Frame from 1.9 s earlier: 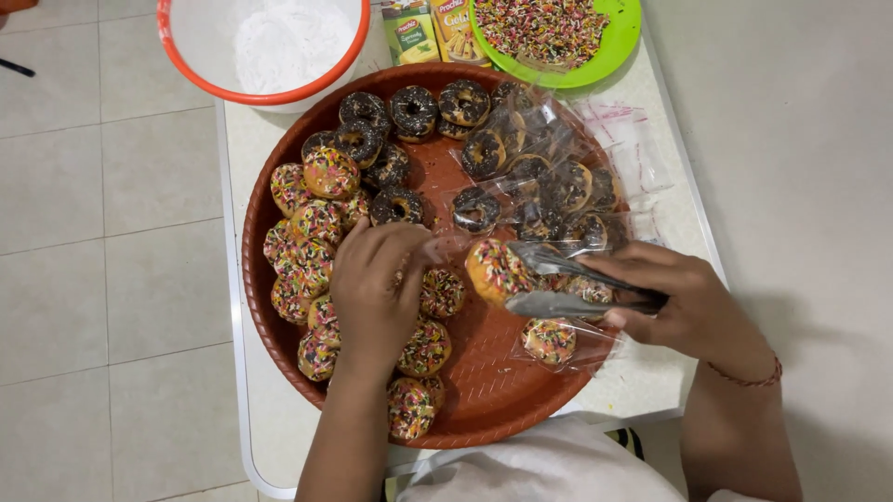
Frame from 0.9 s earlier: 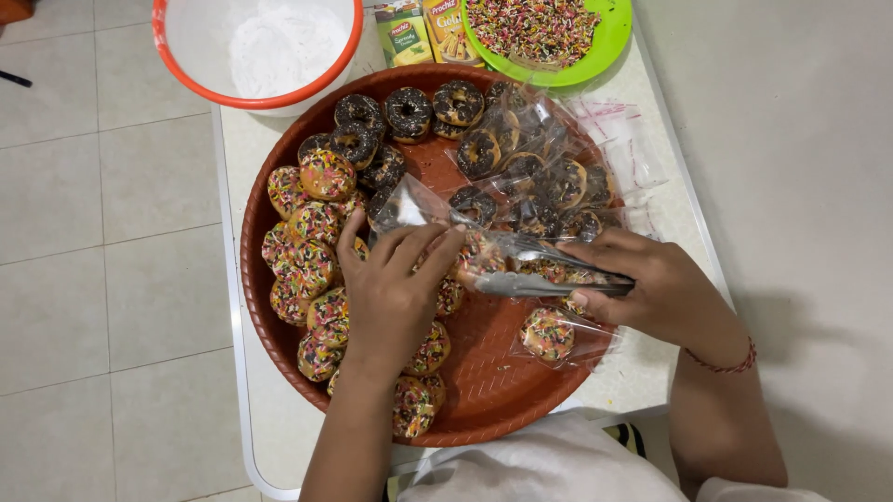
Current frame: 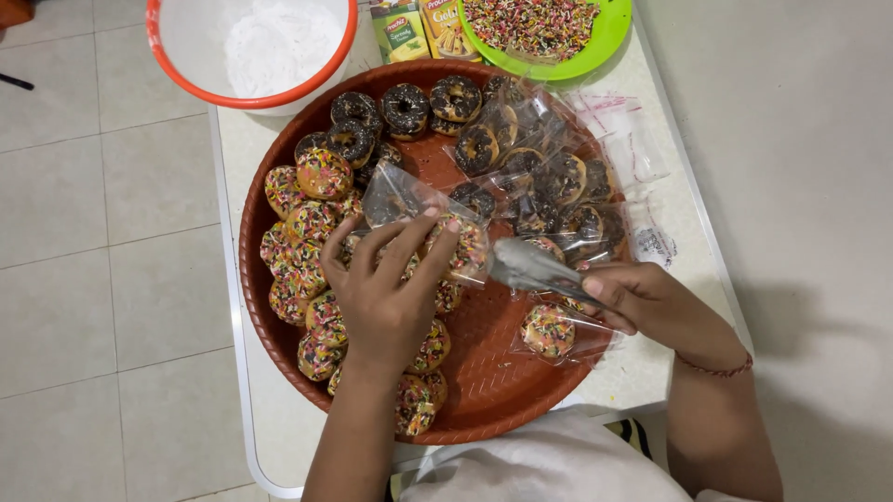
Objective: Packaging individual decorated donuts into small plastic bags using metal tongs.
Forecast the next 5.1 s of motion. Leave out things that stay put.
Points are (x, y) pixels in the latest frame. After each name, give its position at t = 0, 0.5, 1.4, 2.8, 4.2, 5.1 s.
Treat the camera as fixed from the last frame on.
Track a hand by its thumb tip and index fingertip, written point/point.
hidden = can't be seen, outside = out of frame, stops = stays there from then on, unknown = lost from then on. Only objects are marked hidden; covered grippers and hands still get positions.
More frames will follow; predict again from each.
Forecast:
metal tongs: (547, 273) (535, 287) (550, 264) (531, 266) (544, 236) (532, 213)
rainbow sprinkle donut: (455, 248) (451, 240) (473, 235) (423, 253) (400, 259) (529, 268)
small clear plastic bag: (426, 223) (428, 217) (448, 211) (420, 249) (429, 248) (532, 268)
left hand: (444, 237)/(453, 227) (435, 236)/(446, 224) (404, 261)/(290, 183) (431, 263)/(421, 227) (419, 261)/(405, 229) (527, 293)/(487, 260)
right hand: (590, 282)/(592, 320) (585, 295)/(615, 327) (586, 285)/(565, 264) (559, 282)/(539, 247) (596, 263)/(561, 258) (550, 262)/(538, 242)

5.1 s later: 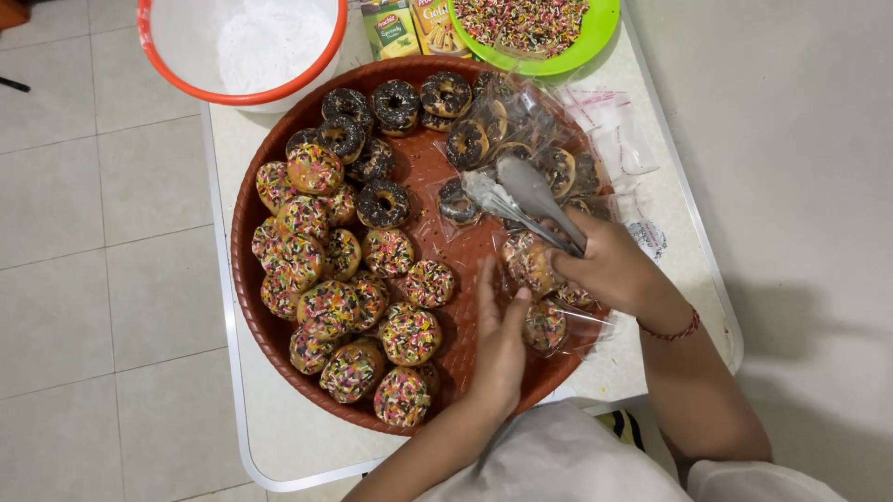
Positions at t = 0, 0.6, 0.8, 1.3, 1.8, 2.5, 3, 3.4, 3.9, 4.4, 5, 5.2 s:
metal tongs: (530, 206) (536, 218) (552, 213) (566, 220) (582, 215) (585, 216) (575, 212) (574, 215) (556, 213) (543, 304) (533, 293) (547, 295)
rainbow sprinkle donut: (527, 259) (534, 262) (537, 262) (527, 254) (505, 241) stops
small clear plastic bag: (530, 259) (540, 262) (542, 262) (533, 253) (515, 241) stops
bagged rainbow sprinkle donut: (543, 325) (543, 325) (543, 325) (543, 325) (543, 325) (567, 320) (548, 317) (556, 316) stops
left hand: (526, 286)/(486, 254) (525, 244)/(501, 239) (538, 253)/(510, 241) (512, 250)/(480, 245) (515, 286)/(496, 262) (580, 345)/(572, 291) (518, 354)/(543, 302) (543, 350)/(535, 297) (549, 353)/(540, 299) (546, 391)/(556, 347) (535, 409)/(553, 371) (520, 397)/(540, 365)
right hand: (549, 256)/(537, 235) (569, 252)/(550, 235) (590, 253)/(575, 225) (607, 260)/(582, 226) (619, 255)/(598, 219) (621, 256)/(598, 221) (604, 247)/(587, 214) (591, 253)/(593, 212) (592, 256)/(585, 208) (573, 322)/(546, 275) (567, 316)/(528, 265) (624, 209)/(616, 170)

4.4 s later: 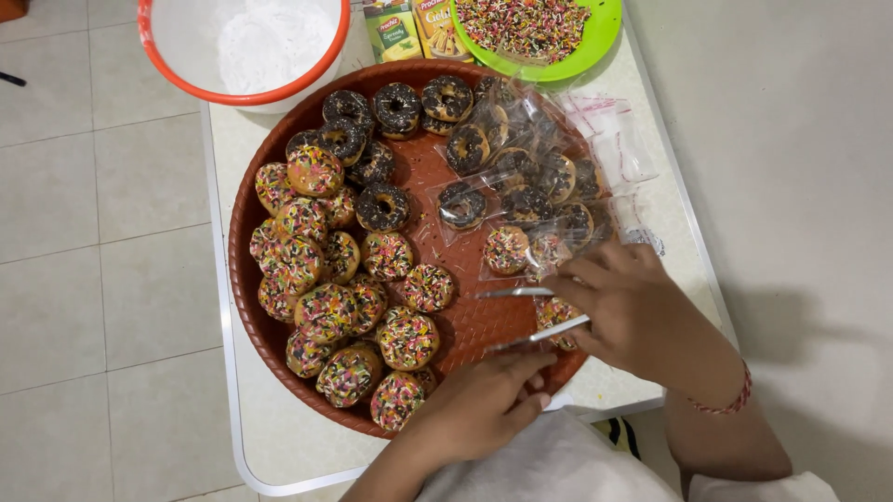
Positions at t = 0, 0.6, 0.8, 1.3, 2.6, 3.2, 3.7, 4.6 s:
small clear plastic bag: hidden hidden hidden (609, 171) (615, 165) (530, 283) (496, 307) (492, 282)
left hand: (545, 399)/(556, 354) (534, 418)/(553, 378) (520, 405)/(540, 372) (491, 390)/(513, 362) (488, 386)/(504, 355) (446, 309)/(444, 250) (469, 303)/(439, 241) (478, 286)/(472, 277)
right hand: (573, 329)/(546, 282) (566, 323)/(528, 272) (625, 218)/(618, 178) (624, 149)/(621, 135) (644, 147)/(637, 128) (622, 299)/(599, 290) (563, 307)/(543, 252) (509, 286)/(511, 246)

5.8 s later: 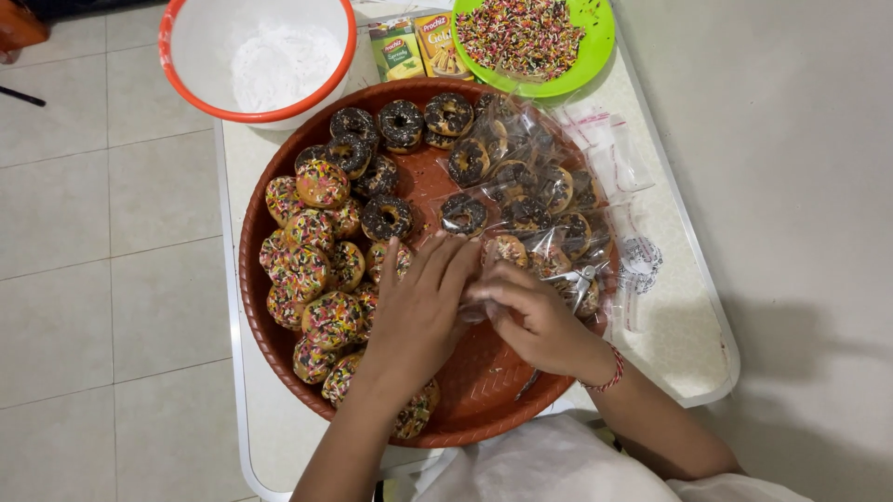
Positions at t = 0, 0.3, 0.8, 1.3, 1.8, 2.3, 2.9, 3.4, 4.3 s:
small clear plastic bag: (477, 293) (483, 289) (479, 294) (479, 298) (474, 292) (480, 284) (467, 252) (463, 212) (439, 229)
left hand: (469, 316)/(474, 246) (449, 299)/(476, 246) (450, 296)/(472, 255) (448, 303)/(473, 258) (449, 288)/(461, 261) (458, 275)/(476, 242) (456, 304)/(462, 224) (398, 290)/(387, 245) (419, 259)/(364, 196)
right hand: (490, 309)/(462, 297) (495, 311)/(451, 296) (477, 321)/(458, 304) (476, 338)/(466, 320) (469, 328)/(452, 306) (500, 298)/(475, 275) (498, 287)/(473, 252) (528, 268)/(510, 255) (448, 221)/(440, 216)

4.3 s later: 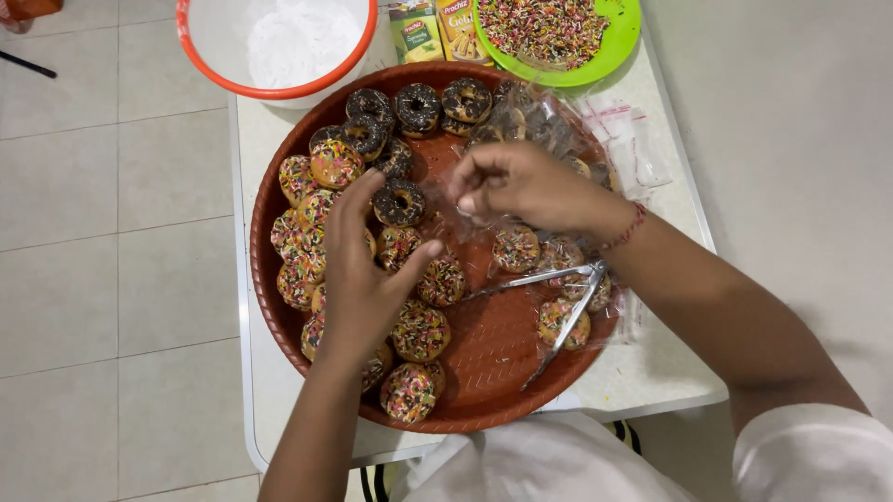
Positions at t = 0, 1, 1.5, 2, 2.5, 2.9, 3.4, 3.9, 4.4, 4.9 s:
metal tongs: (547, 300) (547, 300) (547, 300) (547, 300) (543, 308) (543, 306) (521, 285) (537, 275) (547, 283) (537, 279)
small clear plastic bag: (453, 216) (463, 260) (478, 207) (467, 256) (343, 251) (335, 257) (343, 254) (367, 255) (384, 245) (411, 246)
rainbow sprinkle donut: (441, 282) (441, 282) (441, 282) (441, 282) (441, 282) (441, 282) (441, 282) (464, 261) (473, 257) (463, 249)
left hand: (433, 245)/(381, 177) (449, 235)/(461, 222) (377, 232)/(371, 179) (418, 212)/(424, 197) (289, 234)/(305, 224) (281, 242)/(300, 228) (290, 243)/(306, 225) (305, 242)/(310, 226) (338, 233)/(347, 224) (352, 233)/(353, 219)
right hand: (463, 208)/(455, 203) (496, 262)/(471, 250) (496, 231)/(476, 219) (463, 304)/(435, 241) (566, 341)/(518, 284) (564, 334)/(531, 281) (523, 319)/(524, 269) (555, 305)/(550, 256) (557, 318)/(554, 261) (542, 314)/(542, 254)

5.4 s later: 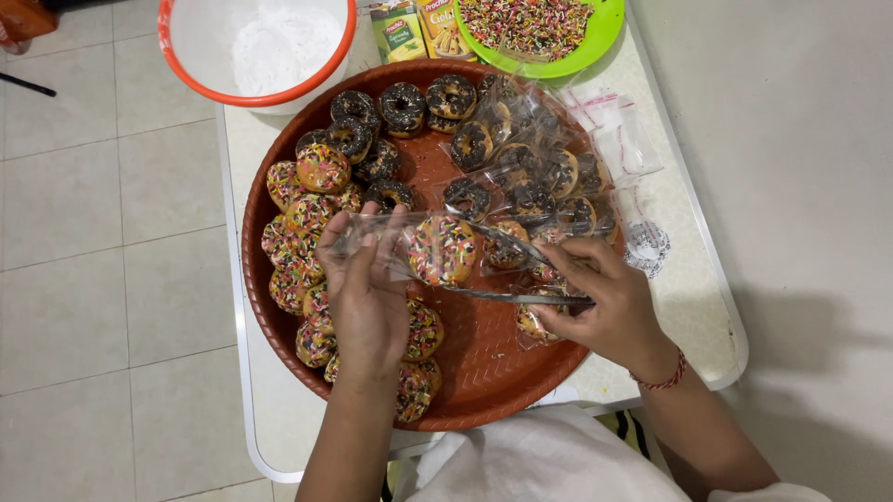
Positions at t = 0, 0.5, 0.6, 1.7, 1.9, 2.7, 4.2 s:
metal tongs: (519, 271) (520, 269) (519, 268) (516, 267) (516, 267) (522, 272) (515, 370)
small clear plastic bag: (405, 247) (419, 248) (422, 246) (421, 238) (422, 238) (411, 235) (413, 257)
rainbow sprinkle donut: (442, 251) (446, 249) (445, 247) (434, 241) (431, 241) (408, 237) (387, 245)
left hand: (365, 240)/(344, 219) (392, 238)/(375, 211) (399, 246)/(381, 215) (424, 259)/(409, 223) (421, 267)/(404, 232) (410, 250)/(396, 220) (411, 263)/(415, 243)
right hand: (537, 303)/(538, 242) (538, 301)/(542, 241) (538, 301)/(541, 242) (538, 299)/(539, 248) (538, 298)/(539, 246) (538, 294)/(529, 260) (532, 385)/(521, 355)

